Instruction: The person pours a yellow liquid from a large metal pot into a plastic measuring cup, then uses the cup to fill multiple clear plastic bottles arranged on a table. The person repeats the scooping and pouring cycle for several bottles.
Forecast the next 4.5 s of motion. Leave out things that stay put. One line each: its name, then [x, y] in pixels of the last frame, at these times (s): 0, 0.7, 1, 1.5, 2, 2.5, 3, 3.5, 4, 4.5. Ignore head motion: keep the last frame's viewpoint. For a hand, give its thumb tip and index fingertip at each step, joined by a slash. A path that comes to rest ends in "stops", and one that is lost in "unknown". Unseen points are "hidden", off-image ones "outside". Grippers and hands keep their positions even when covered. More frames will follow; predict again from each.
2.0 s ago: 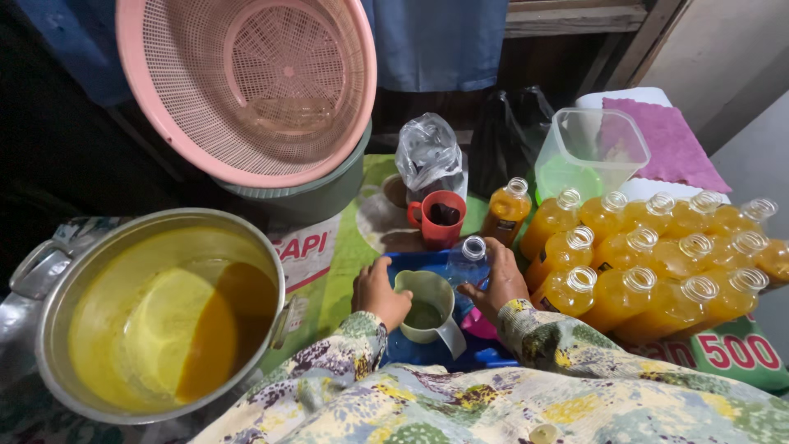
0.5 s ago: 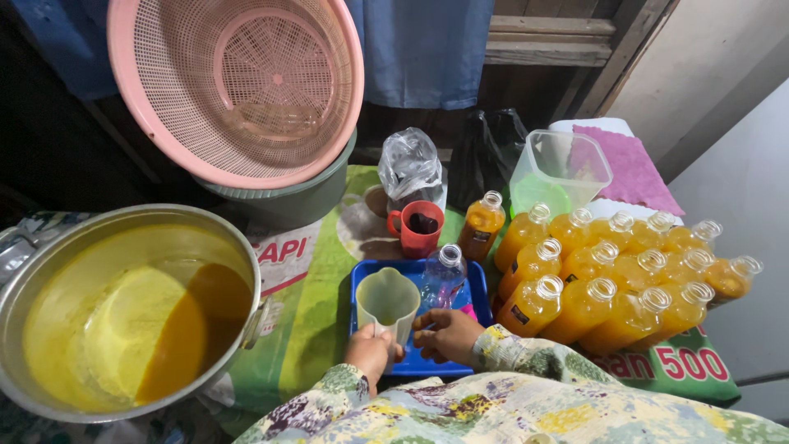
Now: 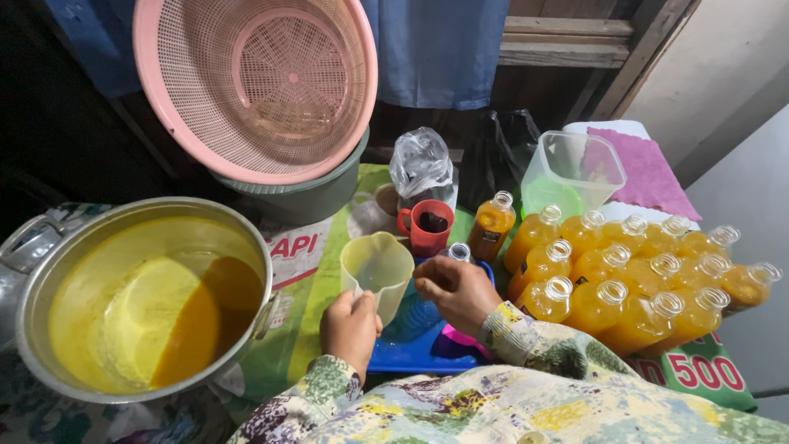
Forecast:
translucent plastic measuring cup: [376, 276] [390, 264] [363, 251] [213, 246] [169, 284] [160, 321] [181, 355] [238, 379] [263, 359] [262, 316]
large metal pot: [144, 298] [144, 298] [144, 298] [144, 298] [172, 291] [187, 307] [199, 317] [214, 323] [211, 319] [218, 305]
left hand: [369, 293]/[376, 311] [380, 282]/[388, 301] [354, 276]/[360, 301] [221, 278]/[226, 288] [180, 309]/[182, 308] [193, 340]/[194, 331] [228, 353]/[217, 336] [251, 332]/[249, 342] [258, 315]/[256, 320] [238, 314]/[240, 313]
right hand: [419, 284]/[416, 279] [440, 266]/[442, 241] [414, 265]/[420, 243] [322, 267]/[333, 257] [311, 287]/[310, 284] [324, 328]/[323, 318] [329, 347]/[327, 338] [343, 358]/[339, 347] [335, 357]/[334, 347] [327, 350]/[328, 340]

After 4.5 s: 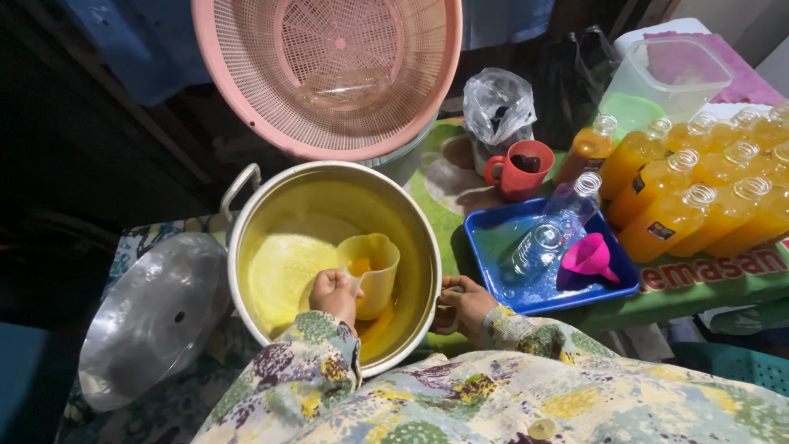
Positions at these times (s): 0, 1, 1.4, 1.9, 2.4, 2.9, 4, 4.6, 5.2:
translucent plastic measuring cup: [367, 274] [386, 200] [485, 193] [550, 194] [557, 205] [566, 206] [579, 204] stops
large metal pot: [334, 269] [311, 274] stops
clear plastic bottle: [568, 210] [568, 210] [568, 210] [605, 214] [620, 222] [628, 223] [626, 230] [626, 232] [621, 235]
left hand: [344, 277]/[346, 275] [357, 199]/[347, 206] [457, 186]/[447, 192] [527, 180]/[519, 188] [540, 182]/[531, 190] [559, 176]/[547, 179] [576, 172]/[561, 176] stops
right hand: [442, 293]/[439, 284] [444, 248]/[448, 255] [566, 224]/[600, 220] [590, 234]/[616, 184] [591, 238]/[603, 190] [593, 241]/[604, 193] [593, 246]/[600, 201] [592, 246]/[601, 202] [587, 248]/[596, 205]

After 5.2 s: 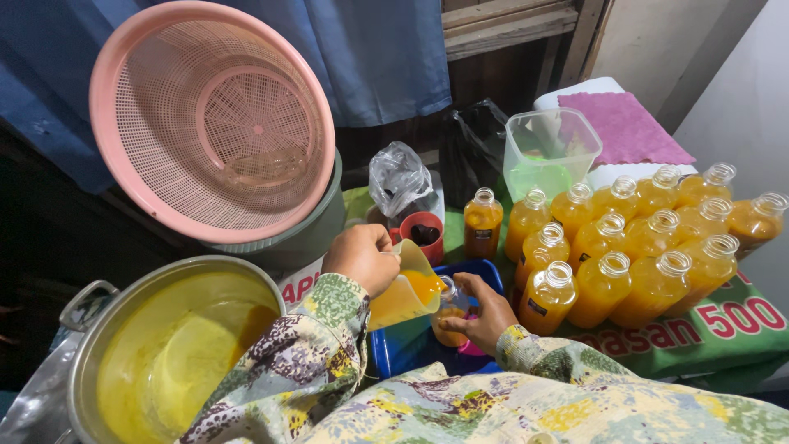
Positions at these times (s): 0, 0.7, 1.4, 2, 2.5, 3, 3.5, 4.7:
left hand: [394, 257]/[386, 257] [393, 255]/[389, 256] [394, 252]/[393, 251] [395, 253]/[395, 251] [397, 252]/[397, 251] [396, 255]/[401, 251] [400, 255]/[404, 251] [418, 261]/[419, 246]

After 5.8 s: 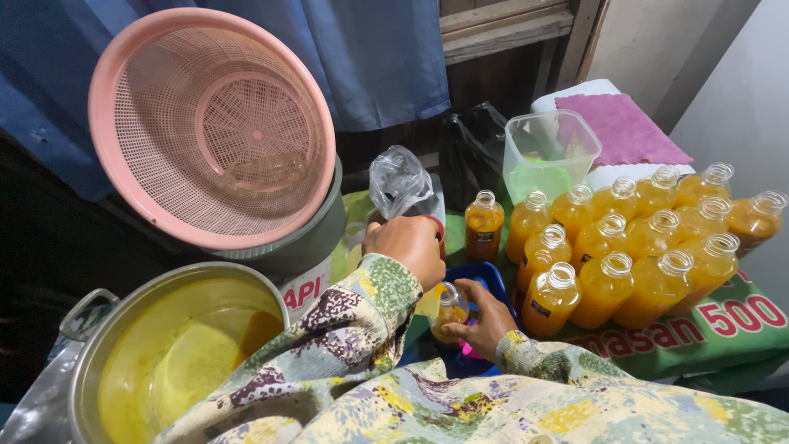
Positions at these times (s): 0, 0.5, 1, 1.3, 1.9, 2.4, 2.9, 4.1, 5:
translucent plastic measuring cup: [417, 284] [402, 273] [382, 259] [387, 258] [409, 280] [310, 280] [182, 355] [267, 302] [417, 304]
left hand: [432, 262]/[434, 256] [436, 263]/[434, 259] [455, 277]/[442, 265] [460, 280]/[457, 273] [406, 259]/[397, 254] [275, 265]/[270, 271] [136, 353]/[133, 354] [238, 356]/[228, 341] [253, 343]/[247, 339]
right hand: [446, 328]/[456, 283] [447, 330]/[456, 284] [448, 328]/[457, 282] [446, 328]/[457, 282] [462, 326]/[461, 283] [425, 281]/[419, 254] [298, 338]/[316, 325] [267, 324]/[265, 333] [402, 336]/[409, 336]

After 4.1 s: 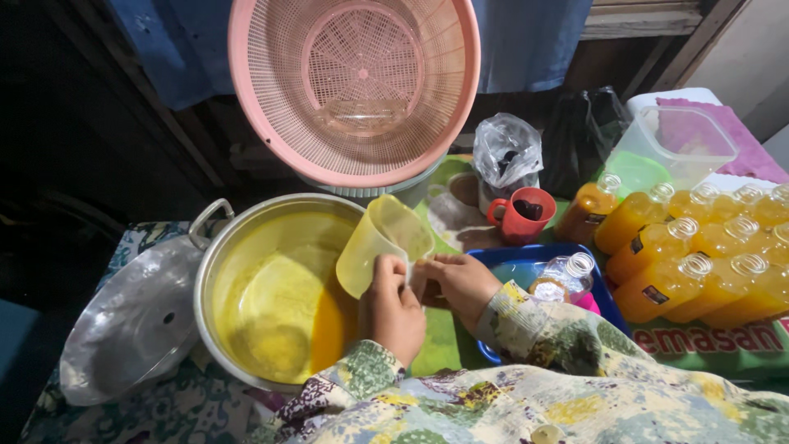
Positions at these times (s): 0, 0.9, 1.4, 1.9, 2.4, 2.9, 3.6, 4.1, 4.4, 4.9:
translucent plastic measuring cup: [383, 244] [495, 277] [505, 285] stops
large metal pot: [293, 291] [293, 291] [293, 291] [308, 287] [330, 286] [370, 263] [452, 246] [459, 237] stops
left hand: [408, 285]/[403, 269] [419, 276]/[412, 271] [318, 260]/[309, 258] [229, 292]/[197, 283] [240, 267]/[232, 257] [297, 210]/[293, 206] [471, 146]/[463, 145] [556, 123]/[536, 115] [575, 125]/[558, 118] [605, 132]/[584, 117]
right hand: [423, 261]/[414, 270] [505, 302]/[507, 304] [453, 294]/[456, 287] [414, 310]/[418, 291] [441, 326]/[445, 305] [494, 329]/[487, 312] [552, 342]/[533, 319] [547, 346]/[528, 325] [548, 350]/[526, 330] [548, 356]/[523, 332]

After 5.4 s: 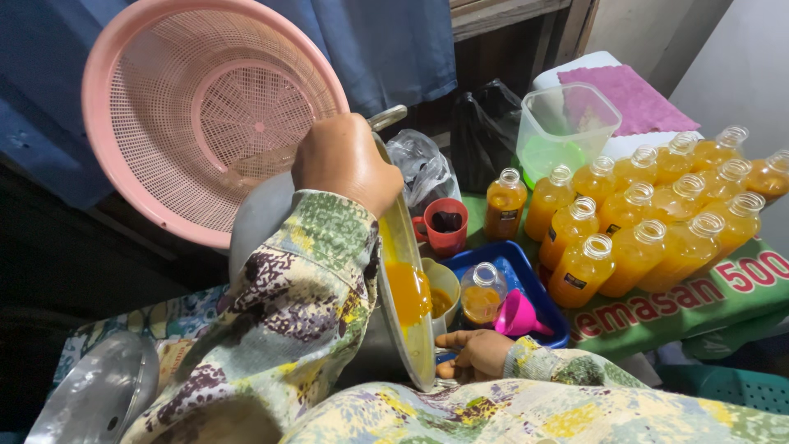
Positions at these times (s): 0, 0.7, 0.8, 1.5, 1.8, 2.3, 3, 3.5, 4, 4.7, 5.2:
large metal pot: [343, 265] [344, 258] [345, 258] [344, 253] [352, 247] [368, 245] [374, 247] [365, 252] [299, 323] [265, 362] [241, 375]
left hand: [380, 165]/[367, 156] [401, 151]/[392, 137] [402, 150]/[394, 137] [430, 152]/[428, 140] [453, 150]/[451, 137] [489, 155]/[485, 144] [499, 160]/[493, 150] [471, 167]/[472, 161] [195, 320]/[179, 320] [203, 417]/[192, 425] [236, 329]/[225, 316]
right hand: [457, 363]/[438, 342] [454, 364]/[434, 343] [454, 365]/[435, 344] [442, 370]/[421, 347] [439, 366]/[416, 345] [441, 375]/[417, 345] [442, 374]/[419, 348] [446, 375]/[423, 349] [438, 352]/[417, 323] [361, 323]/[349, 309] [420, 295]/[446, 246]

